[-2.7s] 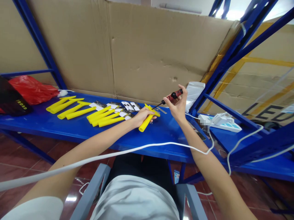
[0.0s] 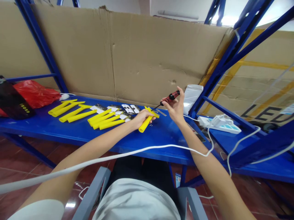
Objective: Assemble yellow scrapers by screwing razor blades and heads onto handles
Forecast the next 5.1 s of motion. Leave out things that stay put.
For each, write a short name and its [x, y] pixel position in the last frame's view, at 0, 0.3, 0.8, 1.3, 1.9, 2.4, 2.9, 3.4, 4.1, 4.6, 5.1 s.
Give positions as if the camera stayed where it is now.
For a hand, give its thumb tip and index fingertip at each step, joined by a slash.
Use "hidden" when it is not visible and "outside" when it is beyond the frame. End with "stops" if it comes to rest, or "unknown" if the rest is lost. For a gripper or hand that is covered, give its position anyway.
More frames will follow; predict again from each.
red and black screwdriver: [170, 98] [175, 98] [179, 99] [161, 113] [160, 115] [163, 117] stops
yellow scraper with fitted blade: [147, 119] [147, 117] [147, 109] [148, 108] [147, 109] [150, 113] [155, 111] [155, 108] [162, 106] [169, 103] [169, 105]
right hand: [163, 102]/[178, 86] [167, 98]/[182, 90] [180, 96]/[182, 99] [159, 117]/[154, 115] [154, 117]/[153, 113] [157, 110]/[156, 105] [165, 99]/[165, 102] [158, 106]/[154, 105] [158, 105]/[158, 104] [166, 99]/[165, 101] [167, 98]/[166, 103]

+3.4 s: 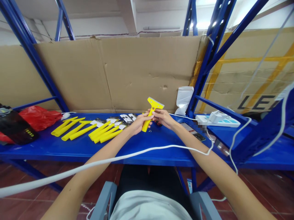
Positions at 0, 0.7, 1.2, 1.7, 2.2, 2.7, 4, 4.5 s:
yellow scraper with fitted blade: [150, 115] [156, 111] [162, 108] [163, 110] [163, 110] [167, 109] [163, 105] [163, 105]
black and white packaging card: [133, 117] [133, 117] [133, 117] [134, 119] [136, 118] [144, 109] [148, 105] [151, 109]
left hand: [155, 116]/[154, 115] [158, 117]/[156, 121] [139, 120]/[137, 116] [136, 120]/[134, 117] [138, 119]/[137, 116] [145, 114]/[143, 108] [152, 117]/[146, 103] [150, 113]/[148, 106]
right hand: [152, 113]/[149, 112] [152, 111]/[153, 110] [159, 105]/[159, 107] [159, 104]/[160, 108] [162, 102]/[158, 109] [165, 100]/[167, 106] [162, 100]/[162, 105] [162, 101]/[163, 103]

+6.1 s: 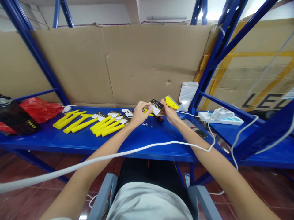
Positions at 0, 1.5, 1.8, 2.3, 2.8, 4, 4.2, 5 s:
yellow scraper with fitted blade: [163, 106] [155, 103] [151, 114] [148, 114] [148, 114] [146, 118] [150, 115] [129, 107]
black and white packaging card: [156, 106] [152, 105] [155, 106] [152, 102] [154, 101] [152, 104] [157, 105] [135, 92]
left hand: [153, 108]/[153, 106] [154, 108]/[152, 107] [156, 109]/[154, 109] [153, 105]/[151, 106] [152, 104]/[153, 107] [151, 109]/[153, 111] [154, 107]/[155, 111] [135, 94]/[133, 103]
right hand: [162, 99]/[160, 105] [168, 95]/[168, 99] [163, 98]/[164, 103] [157, 104]/[157, 103] [159, 102]/[162, 103] [158, 103]/[161, 106] [162, 100]/[166, 104] [158, 103]/[160, 105]

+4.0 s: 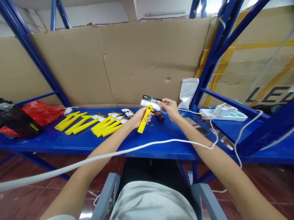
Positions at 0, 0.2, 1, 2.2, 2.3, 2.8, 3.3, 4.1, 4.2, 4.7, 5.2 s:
yellow scraper with fitted blade: [146, 117] [150, 114] [129, 107] [113, 130] stops
black and white packaging card: [152, 103] [158, 103] [134, 91] [124, 120] stops
yellow T-shaped scraper handle: [79, 125] [79, 125] [79, 125] [80, 119] [79, 118] [101, 92] [153, 102] [143, 111] [143, 112] [142, 112] [145, 113]
silver razor blade: hidden hidden hidden hidden hidden hidden hidden [157, 111] [157, 111] [156, 110] [156, 93]
left hand: [151, 108]/[153, 110] [154, 106]/[155, 110] [134, 93]/[132, 102] [85, 115]/[78, 117] [83, 115]/[77, 116] [103, 92]/[101, 91] [153, 91]/[150, 97] [150, 98]/[147, 104] [150, 98]/[147, 104] [149, 99]/[147, 104] [150, 101]/[148, 105]
right hand: [157, 101]/[161, 104] [162, 98]/[167, 102] [158, 101]/[159, 103] [156, 112]/[157, 112] [156, 113]/[157, 112] [157, 115]/[157, 113] [157, 116]/[158, 113] [158, 114]/[159, 115] [157, 115]/[159, 114] [156, 110]/[157, 109] [159, 94]/[161, 97]

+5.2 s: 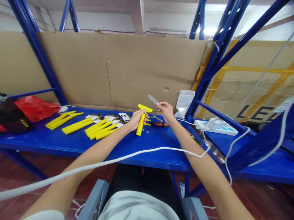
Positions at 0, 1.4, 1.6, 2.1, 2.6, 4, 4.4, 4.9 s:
yellow T-shaped scraper handle: [142, 120] [139, 117] [140, 118] [141, 119] [142, 121] [141, 127] stops
silver razor blade: [154, 101] [142, 101] [144, 103] [145, 104] [146, 106] [150, 115] [148, 115] hidden
yellow scraper head plate: [147, 123] [147, 123] [145, 122] [148, 116] [150, 112] [154, 113] [151, 112] [146, 114]
left hand: [148, 108]/[146, 112] [145, 101]/[142, 107] [146, 103]/[143, 108] [148, 104]/[144, 109] [150, 106]/[147, 111] [154, 117]/[150, 119] stops
right hand: [157, 102]/[158, 105] [144, 122]/[147, 121] [144, 125]/[147, 125] [149, 120]/[146, 115] [150, 116]/[148, 113] [150, 108]/[155, 113] [148, 109]/[150, 113] [145, 111]/[147, 116]

